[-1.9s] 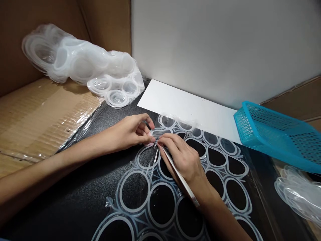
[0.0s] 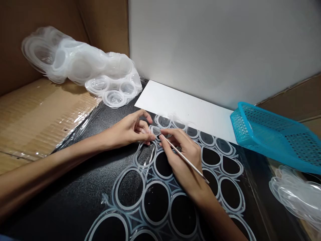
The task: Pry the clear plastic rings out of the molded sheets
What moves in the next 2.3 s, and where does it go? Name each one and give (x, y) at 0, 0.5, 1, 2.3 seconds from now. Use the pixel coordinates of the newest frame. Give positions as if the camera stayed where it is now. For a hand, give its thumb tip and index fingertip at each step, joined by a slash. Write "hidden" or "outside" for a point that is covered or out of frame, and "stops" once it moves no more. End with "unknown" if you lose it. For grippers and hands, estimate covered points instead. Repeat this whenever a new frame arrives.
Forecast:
thin white pry tool: (185, 159) (189, 159) (188, 156) (179, 161)
right hand: (165, 135)/(161, 131) (161, 142)/(161, 143) (160, 142)/(160, 143) (161, 138)/(157, 141)

